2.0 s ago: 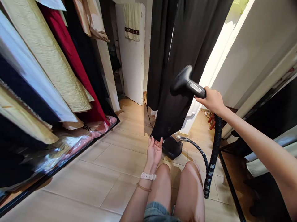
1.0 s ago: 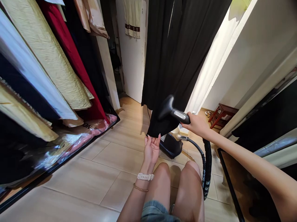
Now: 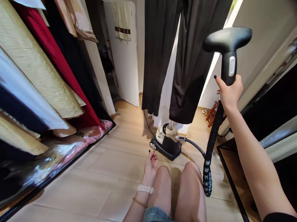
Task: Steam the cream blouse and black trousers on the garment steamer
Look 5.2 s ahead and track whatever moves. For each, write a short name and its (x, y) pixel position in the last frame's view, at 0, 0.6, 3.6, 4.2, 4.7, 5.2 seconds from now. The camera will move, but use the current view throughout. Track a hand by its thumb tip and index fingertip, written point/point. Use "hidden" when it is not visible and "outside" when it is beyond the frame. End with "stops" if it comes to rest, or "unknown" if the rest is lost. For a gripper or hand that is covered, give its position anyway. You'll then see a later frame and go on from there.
black handheld steamer head: (228, 49) (251, 132) outside hidden outside outside
black trousers on clip hanger: (180, 49) (180, 49) outside outside outside outside
left hand: (153, 153)/(152, 152) (166, 107)/(167, 105) unknown
right hand: (218, 77)/(226, 80) (231, 137)/(234, 143) outside outside outside outside

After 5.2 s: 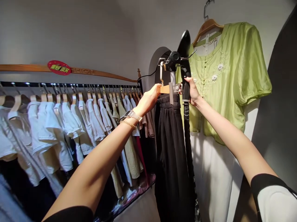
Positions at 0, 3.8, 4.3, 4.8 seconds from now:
black trousers on clip hanger: (173, 157) outside outside outside
left hand: (160, 93)/(163, 85) outside outside/(14, 165) outside

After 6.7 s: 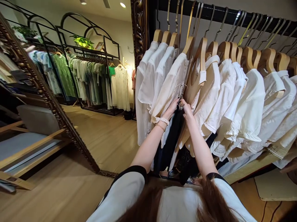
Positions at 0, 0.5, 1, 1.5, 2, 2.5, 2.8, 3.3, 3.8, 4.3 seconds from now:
cream embroidered blouse: (169, 89) (174, 95) (188, 92) (199, 97) (203, 97) (202, 101) (202, 103) (201, 100) (201, 93) (206, 96)
white mandarin-collar blouse: (161, 74) (161, 74) (161, 74) (167, 78) (161, 73) (156, 73) (157, 75) (163, 81) (159, 88) (155, 95)
white tie-hem blouse: (151, 75) (151, 75) (151, 75) (156, 79) (148, 78) (144, 75) (144, 74) (149, 79) (144, 81) (139, 83)
white sheer blouse: (142, 93) (142, 93) (142, 93) (142, 93) (137, 90) (135, 94) (135, 98) (141, 100) (134, 97) (126, 94)
left hand: (180, 99)/(183, 100) (171, 129)/(174, 123) (194, 128)/(195, 112) (168, 115)/(166, 105) (168, 117)/(156, 102) (156, 111)/(149, 103) (155, 110)/(148, 104) (173, 115)/(170, 110) unknown
right hand: (180, 100)/(178, 103) (185, 117)/(185, 114) (182, 127)/(184, 119) (203, 125)/(205, 122) (209, 124)/(210, 123) unknown

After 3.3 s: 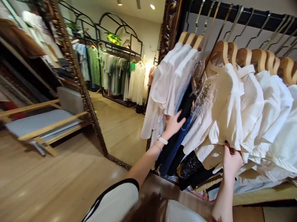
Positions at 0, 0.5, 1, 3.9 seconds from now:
cream embroidered blouse: (216, 108) (219, 101) (224, 105) (189, 91)
white mandarin-collar blouse: (181, 83) (175, 90) (170, 95) (220, 96)
white tie-hem blouse: (168, 80) (162, 81) (157, 82) (183, 103)
white sheer blouse: (155, 99) (150, 95) (146, 91) hidden
right hand: (224, 144)/(223, 148) (194, 117)/(200, 106) (202, 121)/(206, 109) (198, 138)/(195, 141)

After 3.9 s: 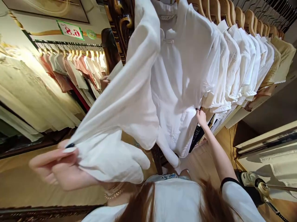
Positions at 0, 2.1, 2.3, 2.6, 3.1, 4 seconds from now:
cream embroidered blouse: (220, 71) (220, 71) (220, 71) (220, 71) (220, 71) (207, 71)
white mandarin-collar blouse: (211, 62) (177, 70) (183, 71) (189, 72) (183, 74) (161, 64)
white tie-hem blouse: (179, 86) (161, 69) (152, 69) (150, 81) (150, 76) (148, 70)
white sheer blouse: hidden (137, 72) (133, 68) (131, 71) (134, 66) (132, 67)
right hand: (197, 109)/(196, 113) (175, 113)/(177, 108) unknown

